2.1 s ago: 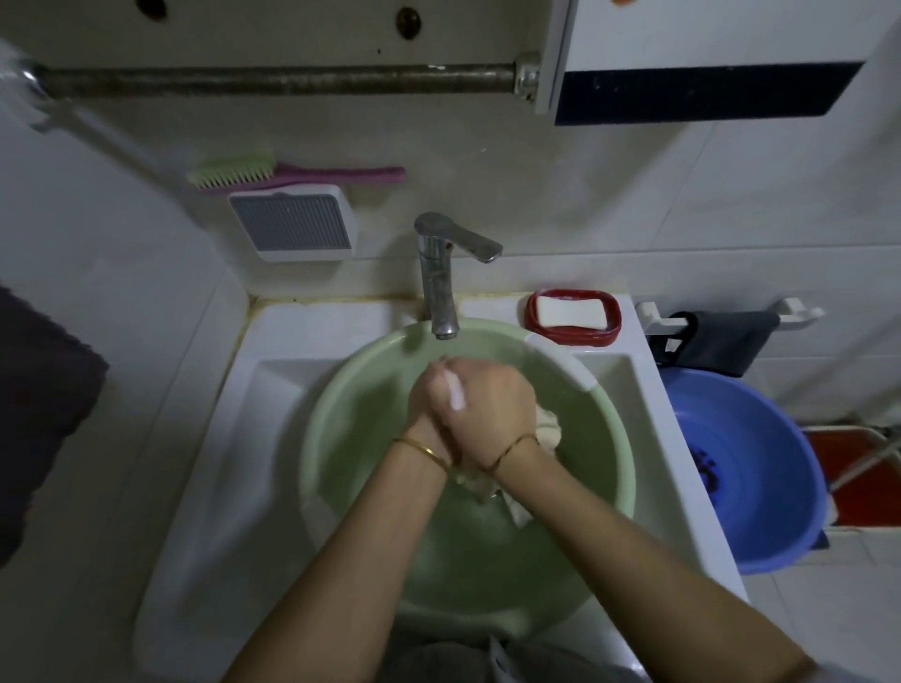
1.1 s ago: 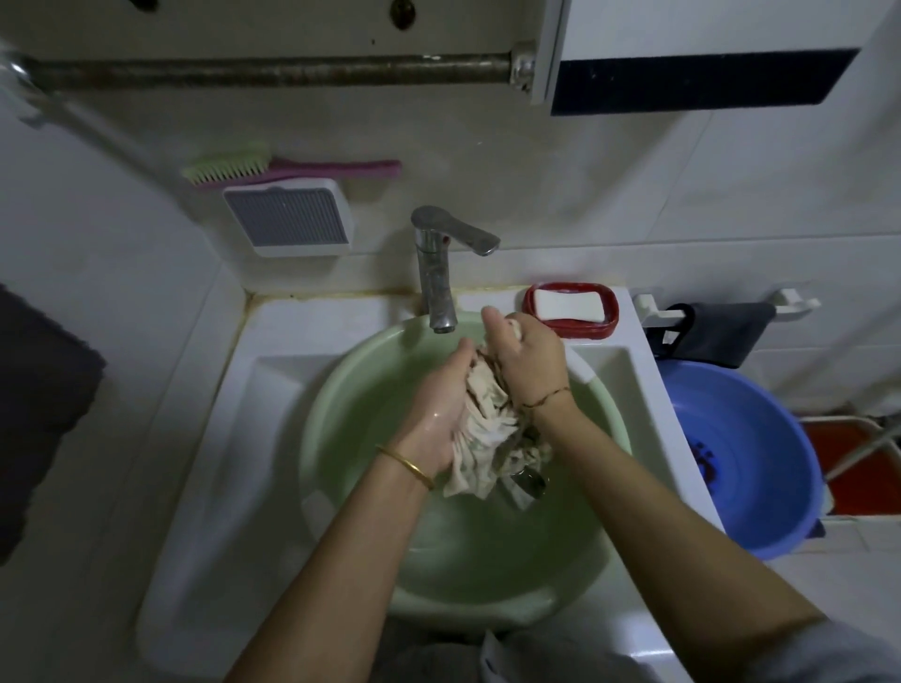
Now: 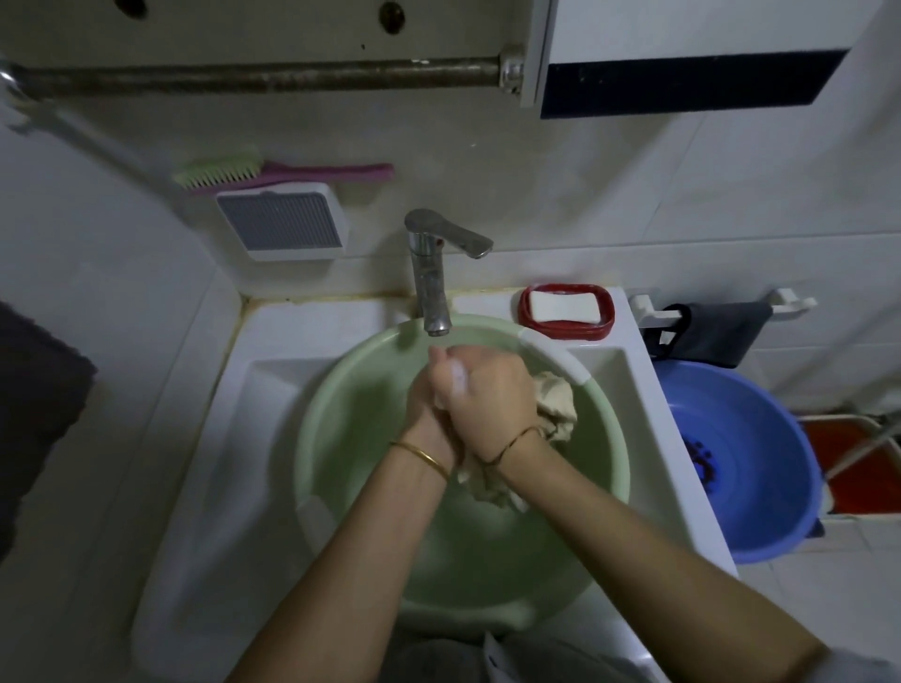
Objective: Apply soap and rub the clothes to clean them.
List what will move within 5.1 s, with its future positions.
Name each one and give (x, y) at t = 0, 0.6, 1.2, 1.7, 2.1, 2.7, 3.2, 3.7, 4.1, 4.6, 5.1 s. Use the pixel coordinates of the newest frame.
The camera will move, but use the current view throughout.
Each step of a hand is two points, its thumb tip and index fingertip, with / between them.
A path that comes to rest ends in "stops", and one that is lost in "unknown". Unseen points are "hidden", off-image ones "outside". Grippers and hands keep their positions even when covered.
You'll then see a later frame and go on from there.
cream patterned garment: (518, 437) (467, 395) (497, 404) (546, 460) (525, 450) (489, 424) (528, 438) (519, 446) (494, 414) (495, 401) (481, 422)
left hand: (456, 346)/(483, 359) (462, 333)/(478, 333) (448, 379)/(459, 359) (496, 368)/(528, 374) (487, 372)/(517, 375) (447, 356)/(470, 364) (501, 364)/(527, 370) (492, 368)/(528, 374) (453, 371)/(451, 361) (416, 362)/(424, 368) (445, 345)/(449, 365)
right hand: (443, 332)/(449, 375) (488, 333)/(474, 353) (534, 354)/(526, 340) (475, 368)/(490, 390) (479, 350)/(486, 373) (483, 388)/(495, 381) (501, 336)/(499, 360) (487, 346)/(499, 377) (496, 389)/(480, 377) (507, 340)/(492, 344) (502, 342)/(512, 333)

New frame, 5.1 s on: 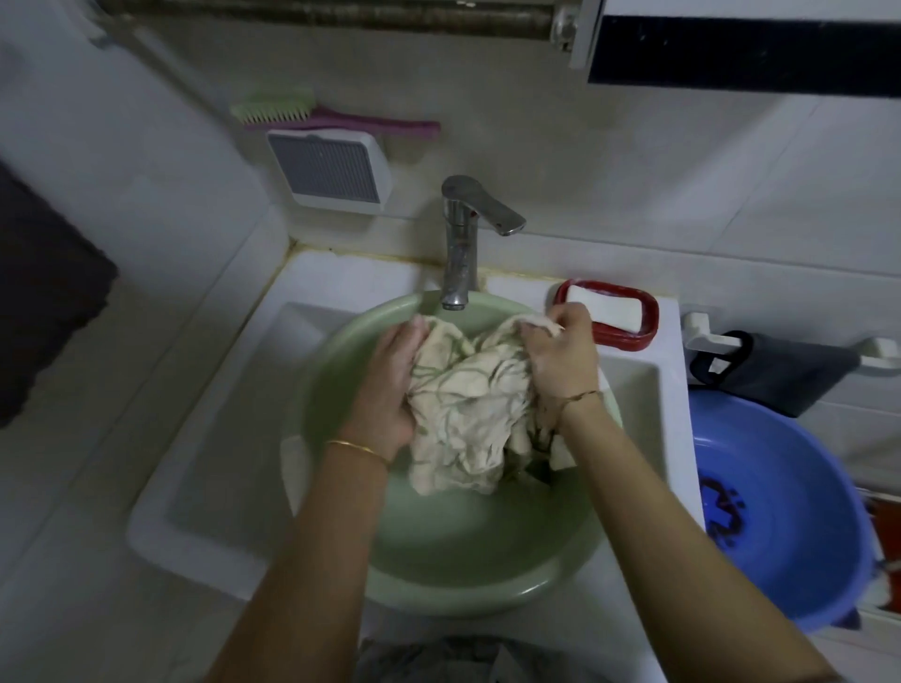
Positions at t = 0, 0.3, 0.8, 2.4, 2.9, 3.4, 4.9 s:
cream patterned garment: (472, 406) (506, 442) (481, 401) (511, 466) (496, 413) (478, 390) (477, 414)
left hand: (448, 319)/(455, 342) (490, 346)/(514, 354) (426, 314)/(420, 317) (480, 343)/(506, 355) (465, 412)/(448, 382) (458, 377)/(446, 353) (486, 293)/(537, 330)
right hand: (514, 330)/(526, 322) (489, 311)/(488, 343) (510, 349)/(491, 346) (477, 328)/(467, 374) (538, 286)/(537, 316) (505, 379)/(495, 358) (491, 320)/(502, 298)

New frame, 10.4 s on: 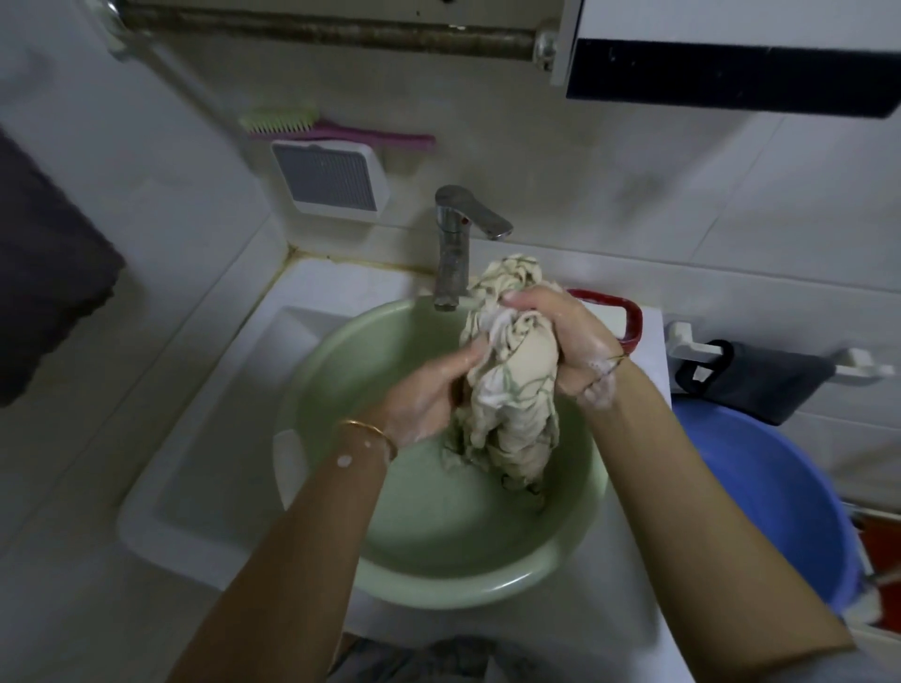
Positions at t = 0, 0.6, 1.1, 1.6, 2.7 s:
cream patterned garment: (511, 377) (493, 404) (488, 466) (498, 409) (504, 448)
left hand: (499, 352)/(517, 347) (448, 309)/(484, 330) (453, 342)/(479, 347) (478, 333)/(516, 353) (480, 339)/(503, 337)
right hand: (495, 300)/(484, 307) (486, 336)/(495, 326) (444, 337)/(462, 364) (516, 269)/(509, 290) (473, 295)/(480, 322)

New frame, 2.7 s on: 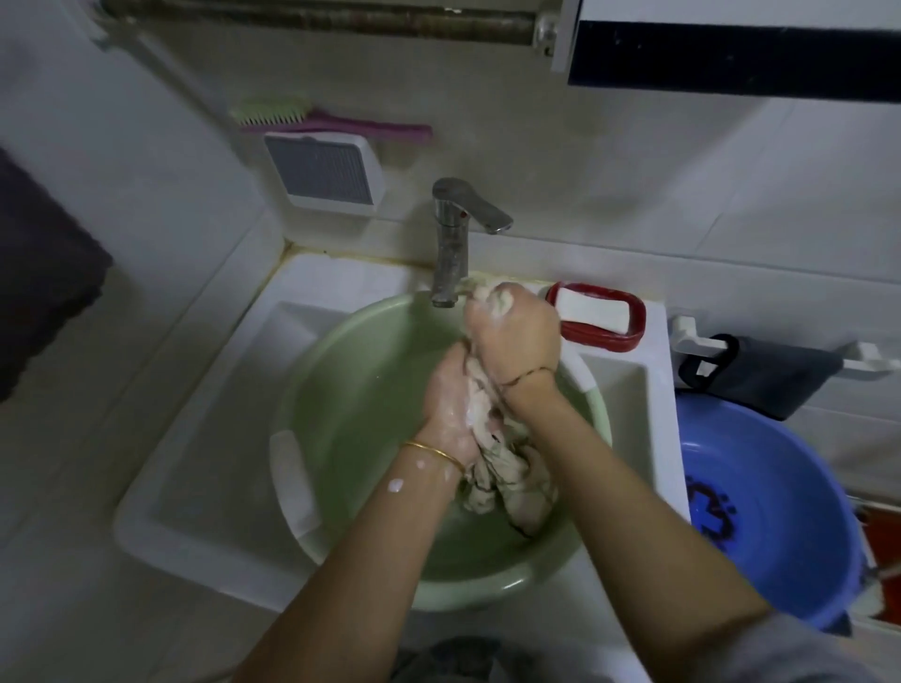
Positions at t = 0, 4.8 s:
cream patterned garment: (504, 448) (451, 394)
left hand: (479, 337)/(503, 334) (449, 302)/(445, 322)
right hand: (472, 291)/(479, 319) (443, 360)/(451, 342)

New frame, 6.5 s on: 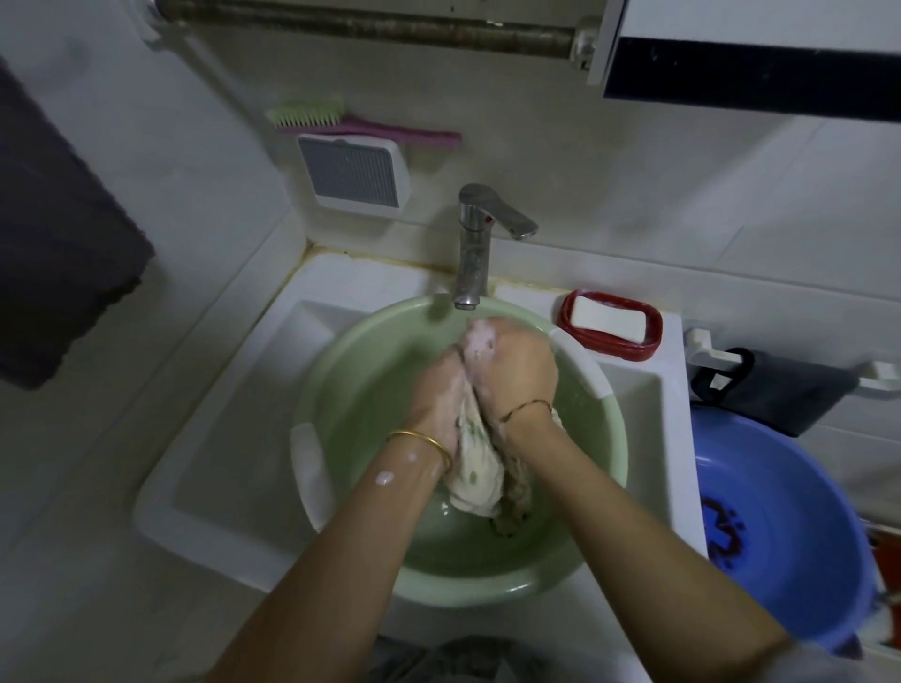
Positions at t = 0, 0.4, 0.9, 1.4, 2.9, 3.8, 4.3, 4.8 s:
cream patterned garment: (481, 458) (489, 422) (515, 408) (464, 443) (455, 449) (456, 448) (450, 463) (446, 442)
left hand: (465, 352)/(483, 358) (481, 325)/(473, 347) (503, 421)/(477, 366) (441, 413)/(438, 363) (454, 376)/(446, 409) (438, 352)/(444, 350) (435, 422)/(417, 383) (433, 367)/(462, 387)
right hand: (473, 320)/(473, 345) (520, 305)/(516, 348) (526, 305)/(504, 316) (497, 385)/(506, 365) (486, 401)/(489, 407) (478, 400)/(493, 359) (455, 432)/(472, 387) (431, 371)/(452, 406)

